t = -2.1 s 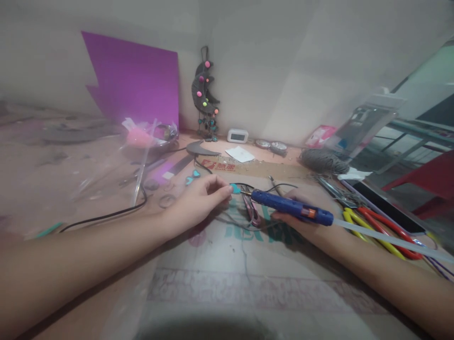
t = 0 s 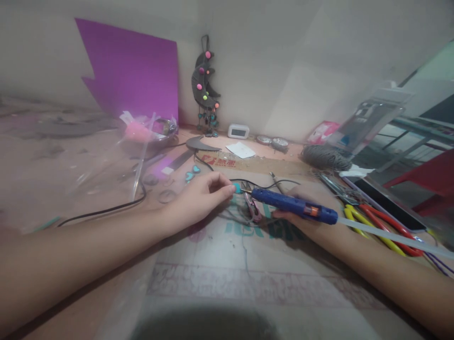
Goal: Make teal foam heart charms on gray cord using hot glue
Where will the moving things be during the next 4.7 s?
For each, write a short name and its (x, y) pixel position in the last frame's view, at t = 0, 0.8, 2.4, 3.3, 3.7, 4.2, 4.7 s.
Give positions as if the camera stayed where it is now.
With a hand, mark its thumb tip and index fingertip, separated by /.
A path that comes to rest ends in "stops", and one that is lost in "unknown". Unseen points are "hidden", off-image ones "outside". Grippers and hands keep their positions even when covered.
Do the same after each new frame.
blue hot glue gun: (294, 205) (293, 204) hidden (279, 143) stops
teal foam heart: (237, 188) (236, 185) hidden (243, 195) (248, 190) (246, 193) (245, 192)
left hand: (235, 187)/(229, 195) (235, 183)/(227, 192) (234, 190)/(230, 196) (243, 200)/(237, 201) (239, 208)/(242, 187) (242, 194)/(241, 185) (244, 197)/(235, 205)

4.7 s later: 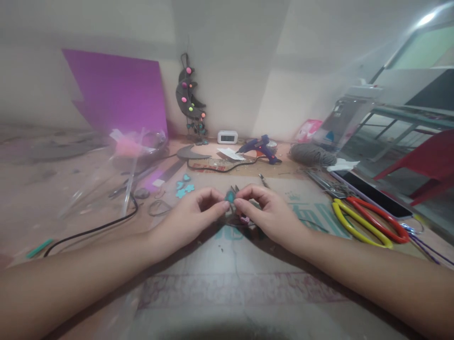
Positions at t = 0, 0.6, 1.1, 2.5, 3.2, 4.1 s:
gray cord piece: (231, 217) (231, 219) (231, 219) (232, 214) (233, 214) (230, 208)
left hand: (230, 202)/(223, 210) (231, 207)/(229, 214) (232, 209)/(232, 216) (238, 221)/(228, 220) (241, 224)/(245, 222) (235, 216)/(224, 222)

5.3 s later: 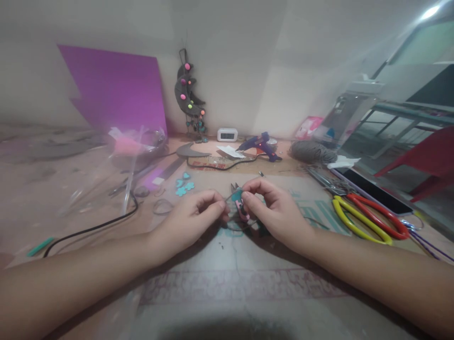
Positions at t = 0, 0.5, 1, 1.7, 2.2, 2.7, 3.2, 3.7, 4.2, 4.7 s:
teal foam heart: (236, 195) (235, 197) (235, 198) (229, 200) (226, 196) (223, 193) (223, 195) (222, 191) (224, 193) (229, 194)
pink thread snips: (242, 209) (242, 209) (242, 209) (239, 202) (244, 184) (247, 194) (246, 193) (249, 191) (248, 189) (264, 175)
gray cord piece: (228, 206) (230, 208) (231, 218) (229, 219) (226, 217) (224, 214) (224, 216) (223, 213) stops
left hand: (226, 204)/(225, 219) (228, 205)/(232, 220) (237, 210)/(239, 215) (223, 200)/(219, 208) (220, 198)/(215, 206) (216, 195)/(212, 203) (215, 197)/(213, 204) (216, 193)/(213, 201) (218, 196)/(215, 203) (219, 198)/(219, 201)
right hand: (241, 193)/(242, 196) (241, 195)/(240, 199) (240, 195)/(240, 198) (235, 210)/(239, 198) (254, 189)/(248, 184) (254, 198)/(247, 189) (251, 201)/(243, 189) (254, 199)/(247, 187) (254, 196)/(248, 185) (260, 183)/(263, 184)

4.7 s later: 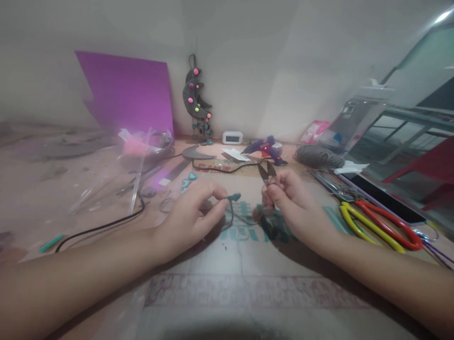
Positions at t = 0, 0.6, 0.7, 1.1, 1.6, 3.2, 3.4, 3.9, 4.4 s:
teal foam heart: (235, 197) (237, 208) (236, 206) (234, 206) (233, 206) hidden hidden hidden (241, 205)
pink thread snips: (270, 179) (264, 191) (259, 198) (258, 201) (255, 204) hidden (295, 146) (259, 181) (261, 181)
left hand: (225, 201)/(225, 204) (225, 214)/(231, 212) (222, 210)/(229, 208) (218, 207)/(228, 207) (220, 207)/(228, 207) (221, 208)/(225, 208) (223, 207)/(223, 210) (226, 207)/(225, 211) (233, 208)/(229, 217)
right hand: (267, 187)/(270, 189) (273, 191)/(253, 189) (269, 200)/(250, 194) (263, 202)/(247, 198) (259, 206)/(245, 203) unknown

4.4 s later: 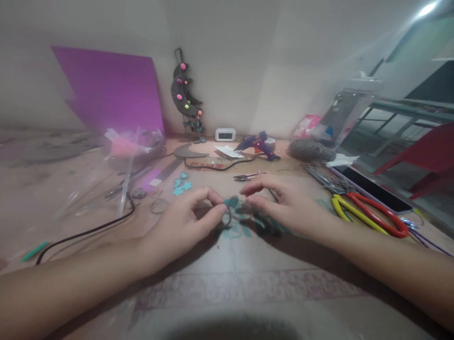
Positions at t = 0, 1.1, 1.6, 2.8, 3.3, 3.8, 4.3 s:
teal foam heart: (232, 202) (232, 208) stops
gray cord piece: (228, 215) (231, 223) (233, 224) (223, 211) (224, 213) (226, 215) (230, 222)
left hand: (224, 206)/(221, 215) (230, 209)/(227, 217) (231, 214)/(230, 211) unknown
right hand: (249, 196)/(243, 195) (238, 205)/(236, 214) (238, 210)/(238, 213) (239, 209)/(240, 212) (239, 211)/(240, 213) stops

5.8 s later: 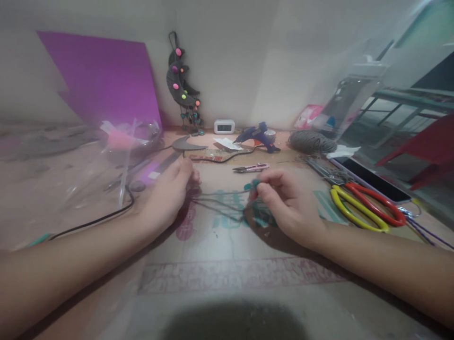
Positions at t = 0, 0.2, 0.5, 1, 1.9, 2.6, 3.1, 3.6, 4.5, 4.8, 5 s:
teal foam heart: (254, 184) (266, 164) (243, 187) (238, 190) (235, 200) (235, 207) hidden hidden hidden (232, 202) (226, 200)
pink thread snips: (250, 169) (250, 169) (250, 169) (250, 169) (250, 169) (250, 169) (248, 169) (259, 171) (245, 183) (250, 174) (251, 181)
gray cord piece: (222, 194) (227, 185) (235, 203) (235, 206) (234, 215) (233, 216) (231, 214) (230, 214) (232, 215) (229, 215) (225, 213)
right hand: (258, 185)/(257, 186) (271, 164)/(270, 169) (250, 188)/(249, 188) (246, 190)/(245, 191) (241, 199)/(241, 201) (241, 217)/(239, 212) (256, 172)/(248, 164) (270, 149)/(264, 148) (248, 188)/(242, 180) (250, 181)/(241, 167) (253, 185)/(242, 175)

